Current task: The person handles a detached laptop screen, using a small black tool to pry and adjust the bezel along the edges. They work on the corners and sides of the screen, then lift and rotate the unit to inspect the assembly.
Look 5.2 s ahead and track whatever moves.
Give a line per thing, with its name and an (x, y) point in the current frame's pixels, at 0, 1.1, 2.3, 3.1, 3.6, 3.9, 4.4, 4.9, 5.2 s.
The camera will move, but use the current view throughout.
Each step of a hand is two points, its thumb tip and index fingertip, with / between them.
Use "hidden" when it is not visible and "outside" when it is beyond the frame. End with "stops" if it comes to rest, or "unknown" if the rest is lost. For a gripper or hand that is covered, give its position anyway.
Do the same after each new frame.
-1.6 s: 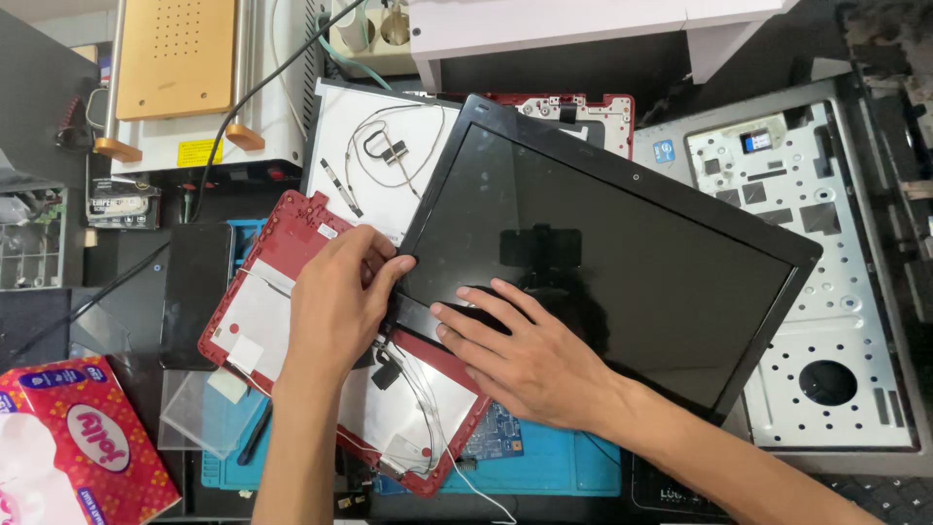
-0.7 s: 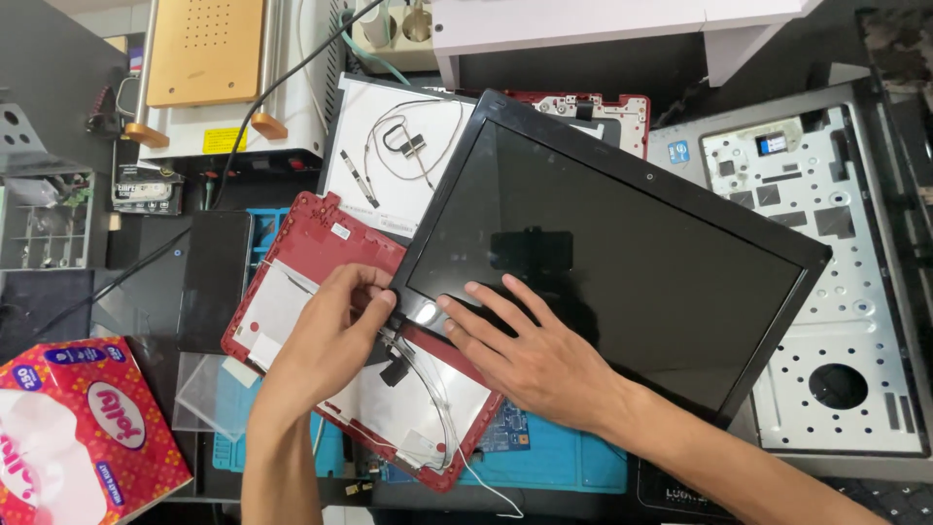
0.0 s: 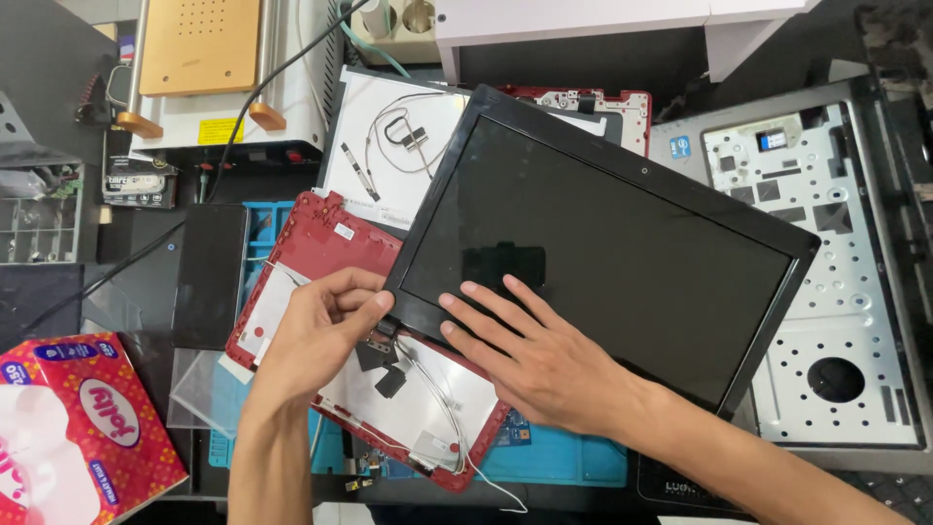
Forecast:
black Acer laptop screen: (601, 262) (578, 295) (560, 343) (516, 367) (509, 380) (501, 393) (484, 393) (471, 387) (480, 375)
left hand: (388, 299)/(390, 292) (383, 321)/(393, 332) (320, 414)/(332, 374) (331, 397)/(295, 388) (333, 400)/(287, 409) (326, 426)/(282, 403) (309, 433)/(275, 416) (277, 442)/(254, 409) (287, 422)/(258, 406)
right hand: (493, 381)/(451, 326) (518, 409)/(480, 366) (561, 503)/(488, 411) (395, 432)/(370, 374) (361, 449)/(322, 400) (371, 447)/(320, 402) (349, 451)/(309, 402) (326, 440)/(309, 408) (340, 432)/(322, 399)

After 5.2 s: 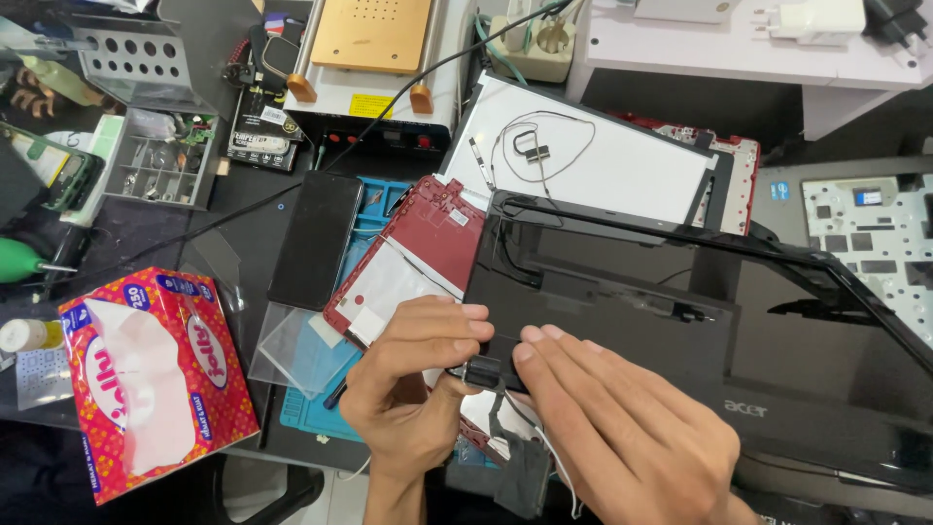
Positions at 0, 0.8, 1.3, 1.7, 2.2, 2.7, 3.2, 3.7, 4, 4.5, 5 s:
black Acer laptop screen: (706, 335) (697, 339) (687, 333) (680, 332) (665, 321) (644, 300) (642, 287) (642, 287) (643, 290) stops
left hand: (485, 360)/(462, 342) (472, 361)/(449, 357) (474, 364)/(455, 358) (478, 370)/(452, 364) (450, 376)/(444, 359) (433, 376)/(440, 351) (445, 387)/(443, 349) (448, 383)/(439, 346) (453, 385)/(440, 344) (444, 405)/(450, 371) (448, 387)/(442, 373)
right hand: (543, 374)/(534, 341) (536, 381)/(521, 345) (548, 413)/(515, 348) (527, 391)/(510, 354) (530, 405)/(509, 356) (507, 391)/(489, 346) (498, 380)/(480, 338) (484, 370)/(476, 323) (485, 370)/(475, 321) (480, 372)/(468, 326) (479, 374)/(467, 326)

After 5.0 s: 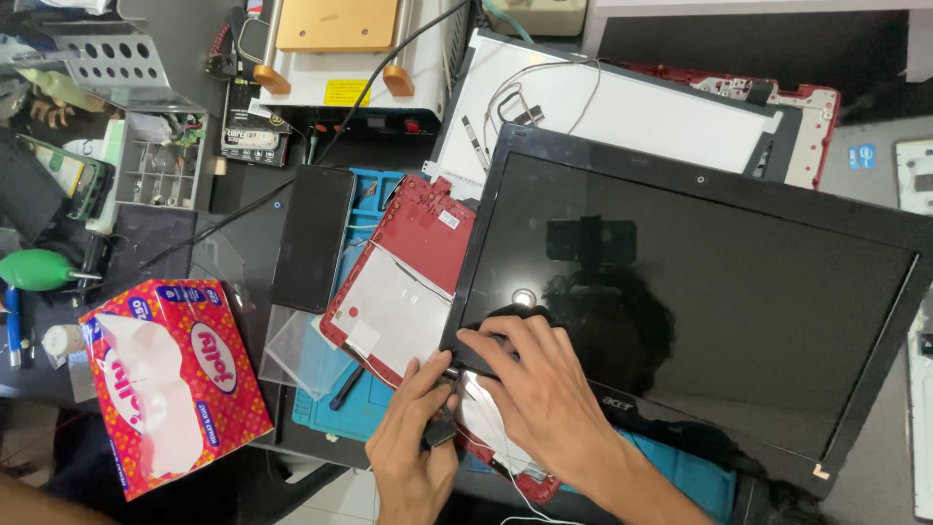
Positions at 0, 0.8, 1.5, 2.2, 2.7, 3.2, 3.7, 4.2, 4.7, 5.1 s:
black Acer laptop screen: (668, 292) (667, 293) (669, 297) (670, 301) (672, 300) (674, 299) (672, 304) (677, 303) (680, 302) (685, 319)
left hand: (452, 398)/(442, 386) (457, 408)/(447, 388) (452, 403)/(442, 370) (450, 401)/(443, 376) (450, 400)/(443, 379) (452, 398)/(445, 377) (450, 401)/(443, 372) (453, 398)/(442, 370) (451, 398)/(441, 370) (449, 419)/(446, 399)
right hand: (483, 386)/(466, 335) (474, 386)/(470, 345) (476, 388)/(475, 342) (497, 399)/(501, 336) (536, 411)/(530, 348) (512, 401)/(511, 335) (501, 399)/(507, 338) (504, 394)/(494, 349) (510, 400)/(501, 351) (555, 424)/(514, 368)

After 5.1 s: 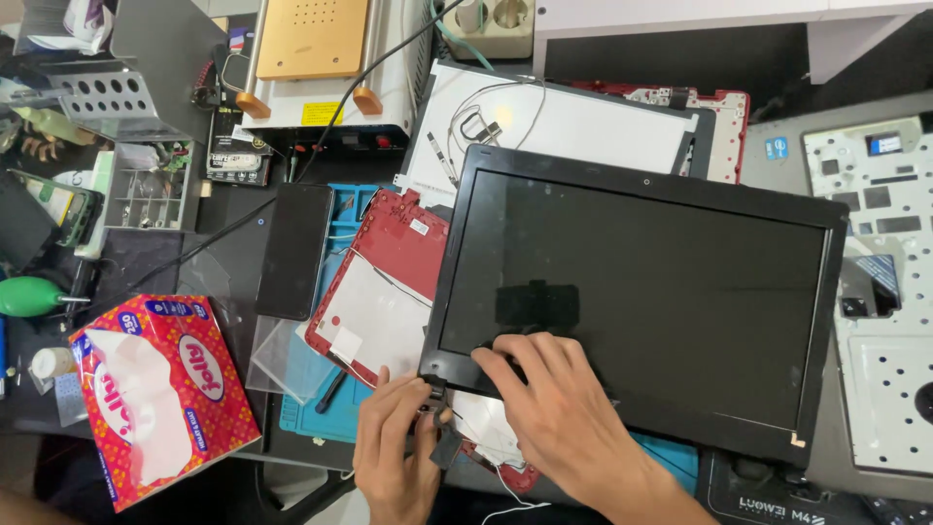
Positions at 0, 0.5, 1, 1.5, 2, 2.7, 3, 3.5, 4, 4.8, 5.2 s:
black Acer laptop screen: (633, 300) (675, 338) (696, 358) (688, 355) (686, 353) (683, 347) (679, 354) (660, 357) (651, 352) (635, 339) (634, 341)
left hand: (427, 410)/(421, 388) (438, 446)/(436, 411) (503, 471)/(469, 432) (488, 448)/(468, 424) (494, 457)/(466, 430) (450, 425)/(436, 412) (437, 422)/(423, 423) (426, 430)/(411, 413) (437, 422)/(412, 409) (427, 412)/(390, 416) (432, 430)/(399, 413)
right hand: (524, 406)/(482, 354) (601, 472)/(546, 410) (651, 484)/(575, 414) (637, 472)/(569, 407) (638, 474)/(568, 407) (630, 461)/(559, 402) (583, 459)/(541, 413) (491, 445)/(465, 421) (496, 444)/(467, 420) (485, 449)/(469, 416) (492, 448)/(479, 428)

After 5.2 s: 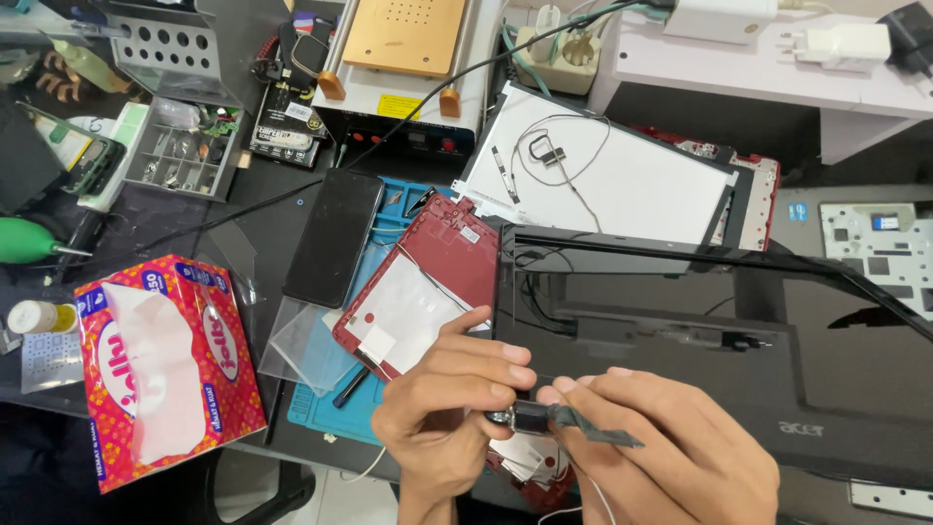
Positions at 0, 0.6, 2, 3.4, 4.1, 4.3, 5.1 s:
black Acer laptop screen: (738, 347) (726, 349) (728, 342) (657, 316) stops
left hand: (525, 412)/(497, 391) (512, 418)/(491, 388) (506, 415)/(486, 386) (443, 400)/(449, 372) (449, 401)/(449, 371) (454, 409)/(452, 369) (489, 420)/(466, 372)
right hand: (572, 438)/(568, 416) (550, 438)/(538, 373) (560, 426)/(551, 393) (536, 418)/(525, 363) (521, 406)/(514, 358) (521, 407)/(513, 357) (512, 398)/(519, 356)

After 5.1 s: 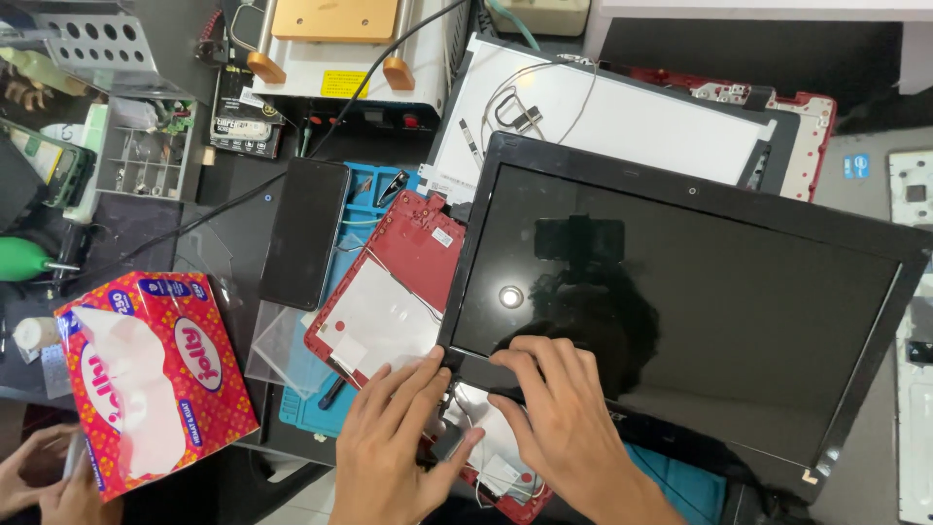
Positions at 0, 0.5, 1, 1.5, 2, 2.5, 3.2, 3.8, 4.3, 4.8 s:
black Acer laptop screen: (668, 300) (667, 310) (672, 319) (669, 326) (669, 323) stops
left hand: (471, 427)/(443, 376) (449, 351)/(430, 333) (456, 351)/(466, 359) (457, 354)/(467, 366) (455, 356)/(459, 379) (451, 347)/(457, 373) (451, 361)/(454, 389) (455, 369)/(461, 391) (460, 372)/(455, 393) (462, 368)/(444, 395)
right hand: (495, 402)/(498, 358) (495, 415)/(499, 369) (507, 440)/(509, 386) (510, 440)/(509, 388) (509, 436)/(506, 383) (531, 435)/(489, 387) (514, 446)/(491, 397) (503, 441)/(485, 398) (495, 442)/(479, 411) (493, 439)/(479, 409)

